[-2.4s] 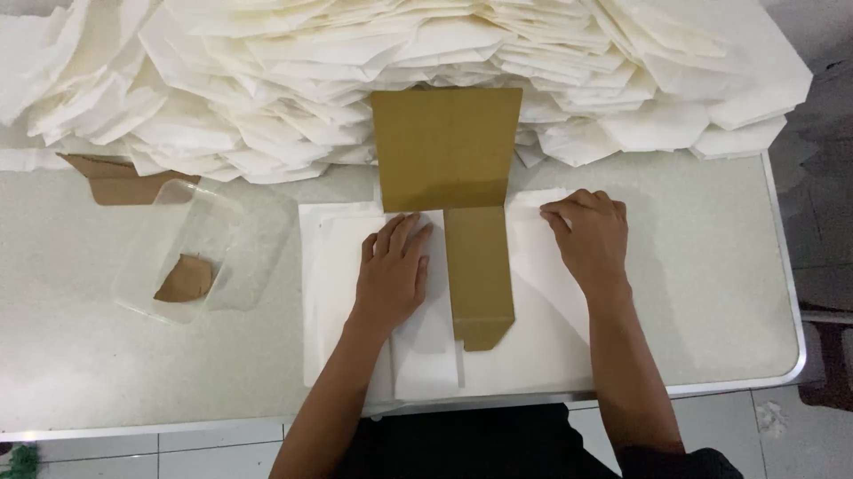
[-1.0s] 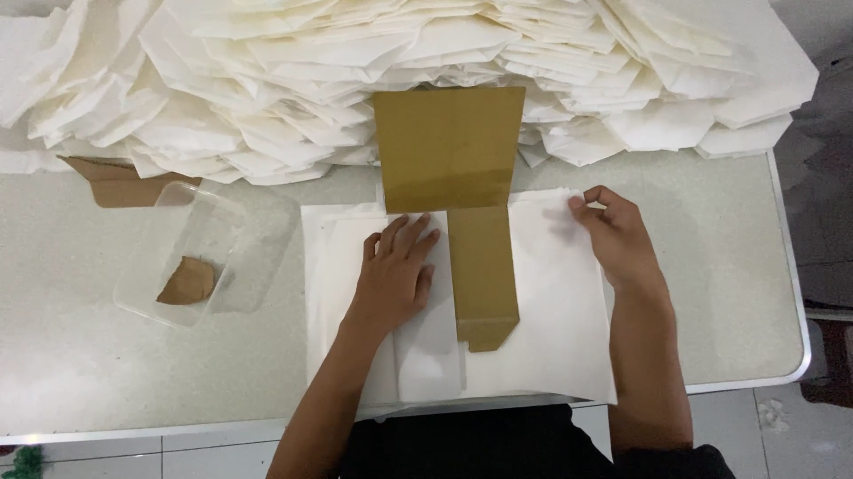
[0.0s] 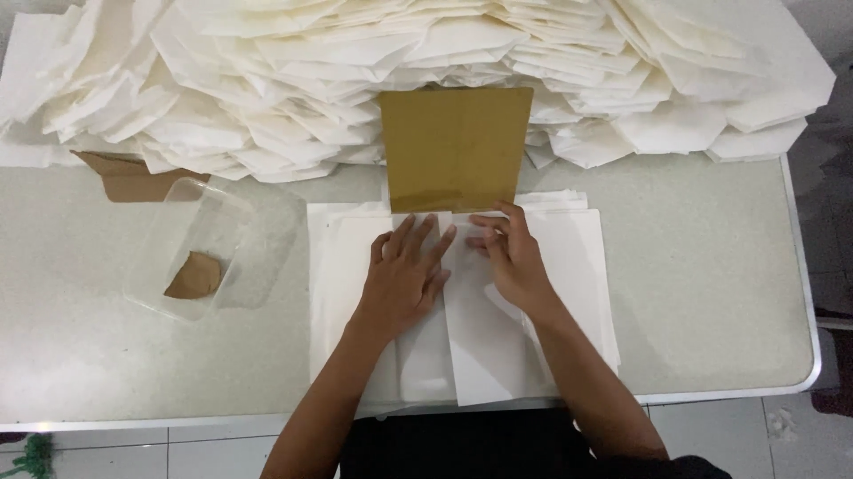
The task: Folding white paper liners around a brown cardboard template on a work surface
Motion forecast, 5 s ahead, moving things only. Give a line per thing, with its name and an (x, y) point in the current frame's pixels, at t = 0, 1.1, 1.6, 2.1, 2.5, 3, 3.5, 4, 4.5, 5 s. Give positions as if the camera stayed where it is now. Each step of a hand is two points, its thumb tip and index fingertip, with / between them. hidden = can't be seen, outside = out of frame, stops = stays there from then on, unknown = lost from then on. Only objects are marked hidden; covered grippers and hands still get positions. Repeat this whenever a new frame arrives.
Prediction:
left hand: (443, 271)/(452, 230) (441, 274)/(448, 235) (442, 274)/(447, 234) (443, 275)/(448, 236) (444, 276)/(449, 234) (396, 231)/(384, 204) (413, 304)/(382, 241) (424, 411)/(368, 300) (456, 315)/(454, 271) (443, 305)/(453, 268)
right hand: (490, 226)/(490, 208) (511, 211)/(526, 189) (511, 302)/(536, 256) (508, 372)/(527, 312) (484, 288)/(486, 249) (453, 258)/(442, 232) (456, 259)/(445, 230) (454, 258)/(445, 230) (453, 254)/(447, 237) (524, 163)/(537, 158)

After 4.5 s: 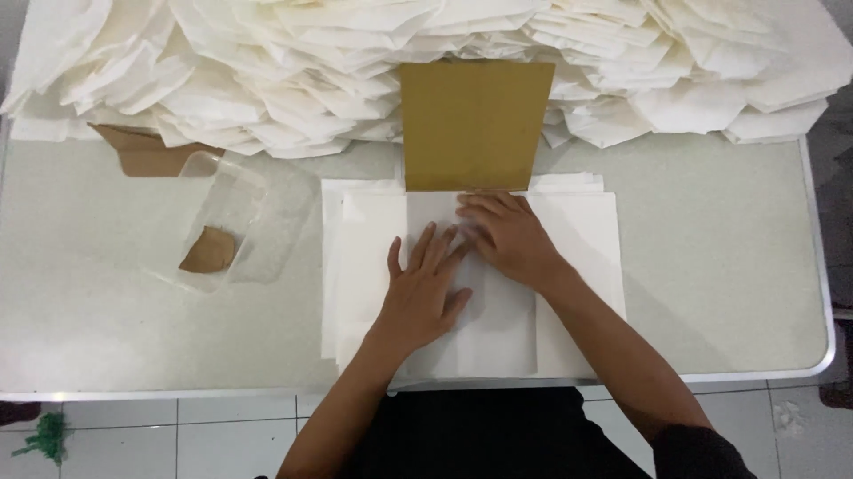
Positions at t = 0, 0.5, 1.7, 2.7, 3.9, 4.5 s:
brown cardboard folding template: (473, 130) (478, 138) (468, 231) (448, 275) (486, 315) (480, 309)
white paper liner sheet: (469, 285) (470, 283) (466, 334) (601, 217) (480, 199) (467, 193)
left hand: (469, 291)/(467, 247) (456, 281)/(466, 245) (410, 286)/(404, 268) (447, 311)/(484, 303) (418, 174)/(413, 183) (427, 240)/(418, 230)
right hand: (466, 232)/(460, 215) (541, 136)/(553, 132) (514, 239)/(543, 218) (490, 187)/(482, 160) (399, 329)/(409, 326) (402, 318)/(416, 317)

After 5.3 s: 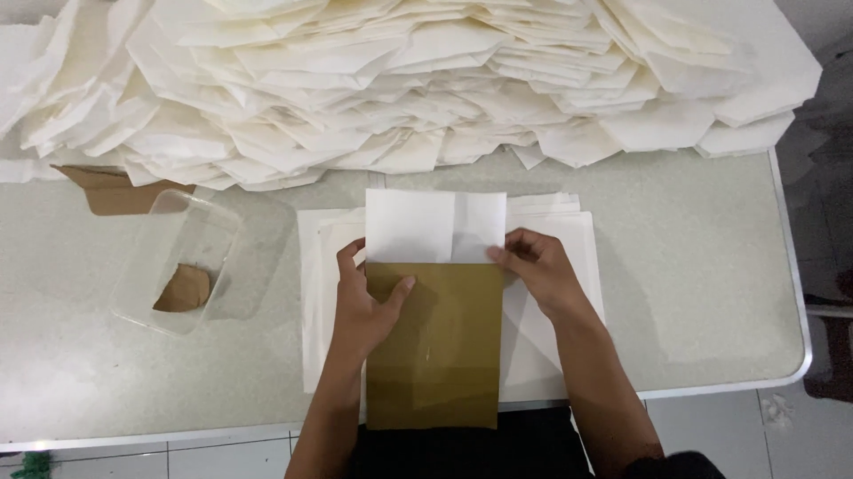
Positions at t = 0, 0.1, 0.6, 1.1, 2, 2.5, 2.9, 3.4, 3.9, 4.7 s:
white paper liner sheet: (436, 228) (439, 226) (438, 226) (437, 233) (442, 252) (435, 245) (435, 246) (434, 252) (438, 260) (439, 263)
left hand: (413, 283)/(368, 243) (415, 282)/(369, 240) (420, 283)/(384, 254) (403, 269)/(388, 244) (415, 275)/(430, 279) (418, 272)/(420, 261) (427, 269)/(431, 263) (409, 277)/(417, 260) (417, 248)/(433, 233) (438, 263)/(445, 226)
right hand: (488, 251)/(493, 251) (492, 241)/(495, 251) (503, 189)/(502, 199) (474, 245)/(483, 232) (468, 267)/(461, 274) (454, 278)/(445, 251) (448, 274)/(442, 258) (451, 279)/(433, 279) (444, 303)/(429, 305) (441, 367)/(442, 347)

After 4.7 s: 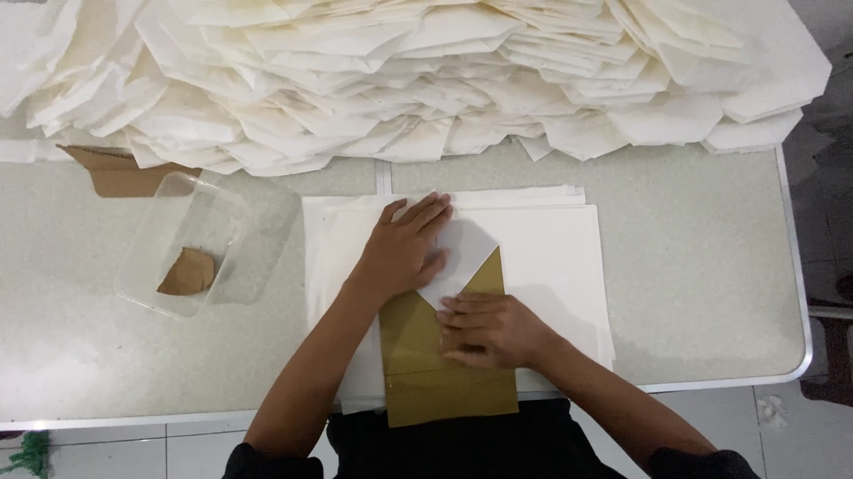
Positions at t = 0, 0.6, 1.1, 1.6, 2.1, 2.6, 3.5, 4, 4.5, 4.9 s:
left hand: (443, 252)/(450, 215) (463, 295)/(464, 220) (449, 236)/(442, 193) (455, 272)/(446, 221) (417, 264)/(421, 221) (400, 275)/(387, 253) (416, 298)/(421, 284) (399, 257)/(410, 251) (411, 225)/(407, 206) (407, 218)/(413, 203)
right hand: (444, 355)/(445, 335) (477, 251)/(475, 236) (475, 252)/(478, 239) (465, 241)/(448, 212) (446, 237)/(419, 212) (449, 238)/(419, 211) (460, 284)/(452, 269) (473, 258)/(458, 248) (455, 228)/(466, 185) (450, 233)/(461, 209)

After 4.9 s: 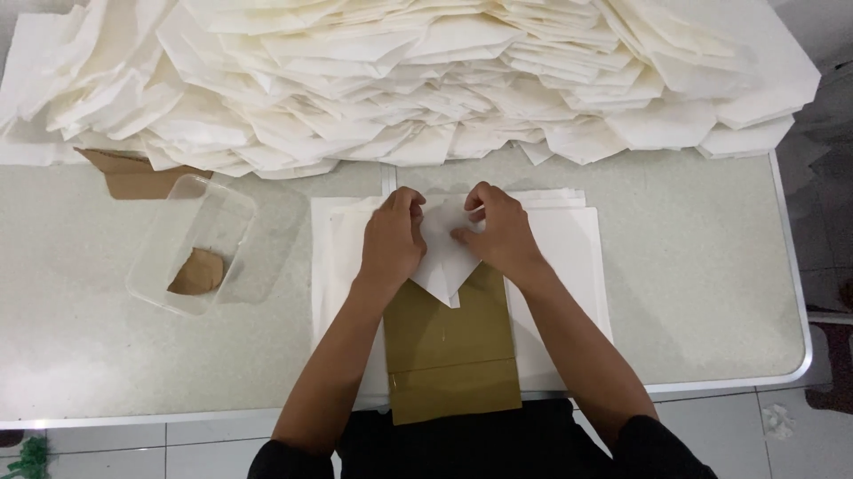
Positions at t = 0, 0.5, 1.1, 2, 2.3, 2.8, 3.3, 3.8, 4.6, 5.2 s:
left hand: (414, 217)/(420, 204) (422, 219)/(432, 211) (437, 250)/(435, 245) (440, 265)/(441, 254) (442, 267)/(443, 253) (447, 272)/(470, 237) (478, 278)/(480, 227) (487, 298)/(468, 244) (426, 261)/(442, 240) (413, 272)/(428, 257)
right hand: (455, 233)/(466, 209) (452, 221)/(449, 202) (443, 214)/(442, 201) (434, 188)/(430, 185) (431, 202)/(428, 184) (442, 195)/(440, 184) (452, 178)/(446, 175) (450, 224)/(452, 224) (446, 271)/(447, 234) (461, 301)/(456, 239)

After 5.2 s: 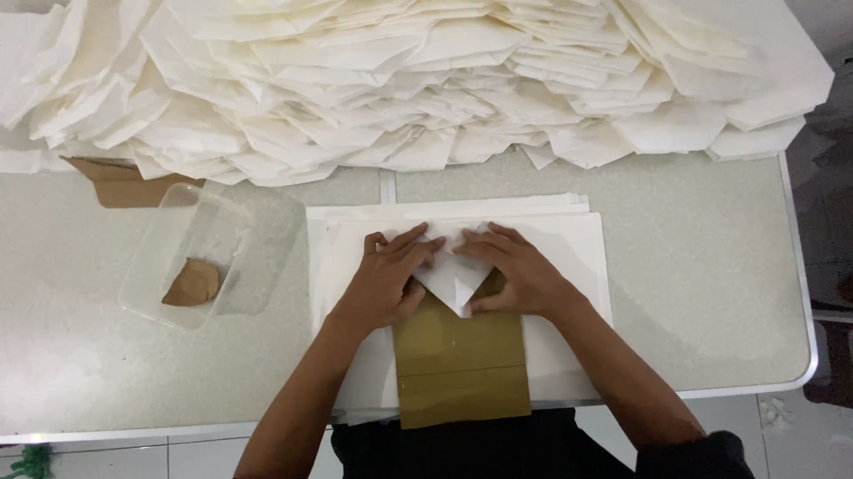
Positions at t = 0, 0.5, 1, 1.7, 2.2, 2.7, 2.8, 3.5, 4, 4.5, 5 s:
white paper liner sheet: (453, 262) (452, 250) (452, 250) (452, 249) (452, 248) (450, 249) (450, 250) (452, 238) stops
left hand: (414, 283)/(429, 268) (440, 278)/(435, 279) (442, 263)/(433, 264) (442, 258)/(439, 259) (438, 253)/(441, 253) (443, 277)/(447, 248) (443, 281)/(448, 251) (430, 248)/(434, 242) (426, 242)/(434, 232) (433, 256)/(431, 224) (433, 237)/(423, 229)
right hand: (464, 313)/(458, 249) (468, 276)/(470, 272) (468, 262)/(470, 242) (464, 253)/(463, 232) (459, 256)/(461, 241) (459, 260)/(454, 254) (457, 264)/(453, 254) (476, 249)/(467, 238) (473, 237)/(473, 232) (470, 242)/(468, 223) (457, 239)/(463, 217)

